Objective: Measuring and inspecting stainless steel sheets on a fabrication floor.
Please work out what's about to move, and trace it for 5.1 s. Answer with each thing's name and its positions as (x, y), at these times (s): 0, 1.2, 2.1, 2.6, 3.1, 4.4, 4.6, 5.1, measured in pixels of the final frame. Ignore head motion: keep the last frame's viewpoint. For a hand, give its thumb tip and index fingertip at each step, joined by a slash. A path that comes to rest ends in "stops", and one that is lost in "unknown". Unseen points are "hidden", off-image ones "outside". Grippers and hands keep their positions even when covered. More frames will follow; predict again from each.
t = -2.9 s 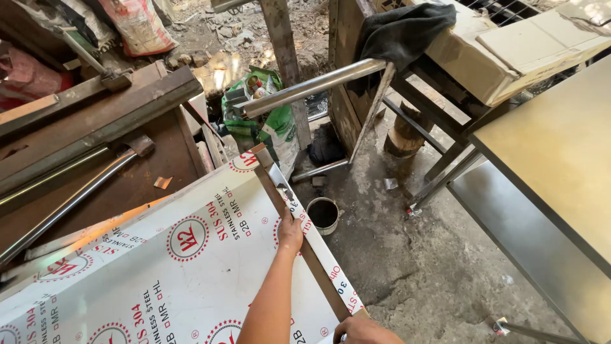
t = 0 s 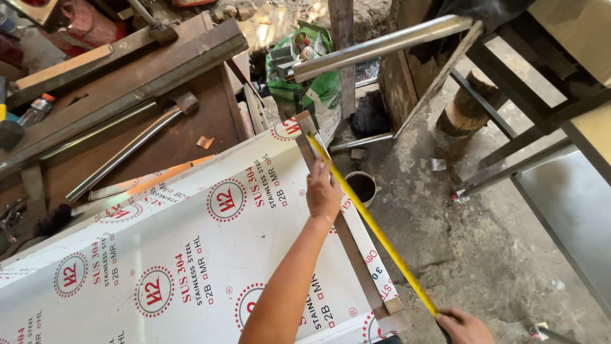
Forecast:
black tape measure with yellow blade: (443, 323) (439, 330) outside (459, 338) (484, 336) outside (423, 332) (411, 313)
left hand: (337, 177)/(331, 158) (354, 173)/(351, 179) (356, 171)/(359, 172) (369, 184)/(371, 188) (368, 189)/(369, 193) (381, 183)/(375, 187) (382, 180)/(374, 188) (374, 185)/(374, 187)
right hand: (444, 327)/(440, 321) (438, 318)/(437, 320) (460, 338)/(459, 337) (458, 335)/(453, 328) (485, 323)/(484, 322) outside (414, 333)/(415, 323) (402, 308)/(401, 304)

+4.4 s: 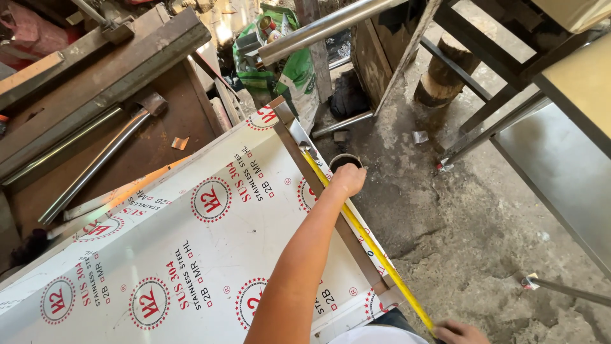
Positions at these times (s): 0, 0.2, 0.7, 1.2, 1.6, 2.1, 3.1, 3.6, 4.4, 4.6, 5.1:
black tape measure with yellow blade: (443, 333) (421, 315) (407, 299) (399, 293) (400, 293) (400, 298) (399, 297) (398, 293) (395, 289) (391, 291) (397, 288)
left hand: (364, 171)/(359, 176) (364, 168)/(358, 177) (357, 174)/(358, 176) (363, 167)/(356, 174) (364, 166)/(356, 174) (364, 167)/(357, 175) (364, 166)/(356, 174) (364, 168)/(357, 175) (223, 263)/(198, 269) (197, 301)/(182, 317) (206, 293)/(182, 315)
right hand: (439, 332)/(437, 329) (411, 317)/(412, 307) (397, 295)/(396, 291) (391, 288)/(391, 283) (391, 288)/(392, 284) (390, 291)/(391, 287) (391, 293)/(390, 286) (390, 290)/(389, 283) (388, 284)/(387, 276) stops

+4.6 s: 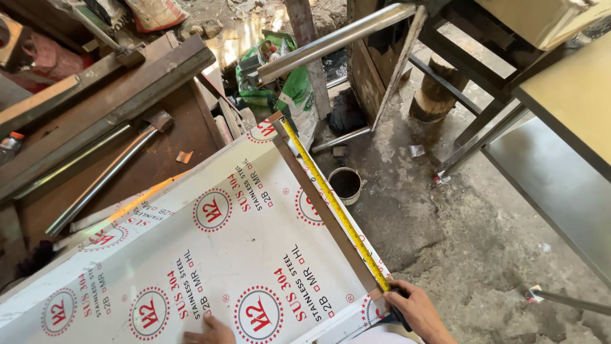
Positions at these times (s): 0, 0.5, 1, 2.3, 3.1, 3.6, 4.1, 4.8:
black tape measure with yellow blade: (395, 300) (401, 298) (400, 296) (380, 337) (370, 343) outside outside outside
left hand: (201, 313)/(185, 330) (210, 305)/(185, 327) (211, 305)/(185, 327) outside/(193, 340) outside/(192, 340) outside/(186, 339) outside/(187, 342) (319, 305)/(316, 280)
right hand: (388, 292)/(386, 285) (391, 290)/(390, 283) (393, 289)/(392, 281) (371, 313)/(370, 316) (361, 319)/(361, 321) (371, 328)/(369, 329) (366, 340)/(365, 333) outside

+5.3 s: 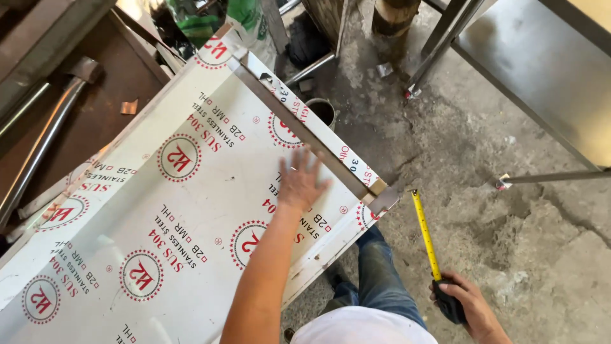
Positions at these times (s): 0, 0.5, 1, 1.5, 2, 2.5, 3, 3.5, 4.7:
black tape measure with yellow blade: (449, 300) (444, 273) (417, 303) (364, 303) (404, 324) outside (385, 328) (278, 265) (280, 261)
left hand: (330, 180)/(319, 151) (355, 224)/(357, 200) (288, 287)/(279, 262) outside/(212, 331) outside/(197, 342) outside outside/(196, 341) outside outside
right hand: (444, 283)/(434, 274) (439, 261)/(431, 254) (409, 290)/(402, 277) (344, 312)/(351, 278) (388, 327)/(407, 293) outside (372, 317)/(371, 312) (259, 264)/(276, 248) (271, 253)/(278, 238)

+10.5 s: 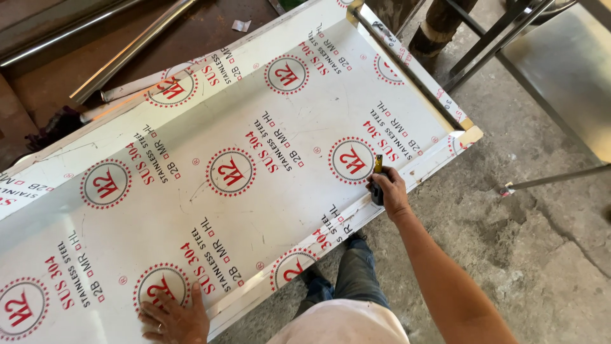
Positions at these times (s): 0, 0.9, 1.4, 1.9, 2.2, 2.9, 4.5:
black tape measure with yellow blade: (377, 189) (376, 190) (376, 189) (373, 190) (371, 188) (284, 137) (359, 204)
left hand: (196, 286)/(151, 294) (194, 286)/(148, 294) (191, 283)/(147, 291) (191, 284)/(147, 291) (190, 284)/(146, 291) (213, 190)/(188, 167) (188, 311)/(139, 291)
right hand: (376, 176)/(375, 171) (375, 176)/(373, 170) (376, 175)/(374, 169) (373, 174)/(371, 169) (371, 174)/(369, 169) (279, 151)/(271, 110) (335, 207)/(352, 173)

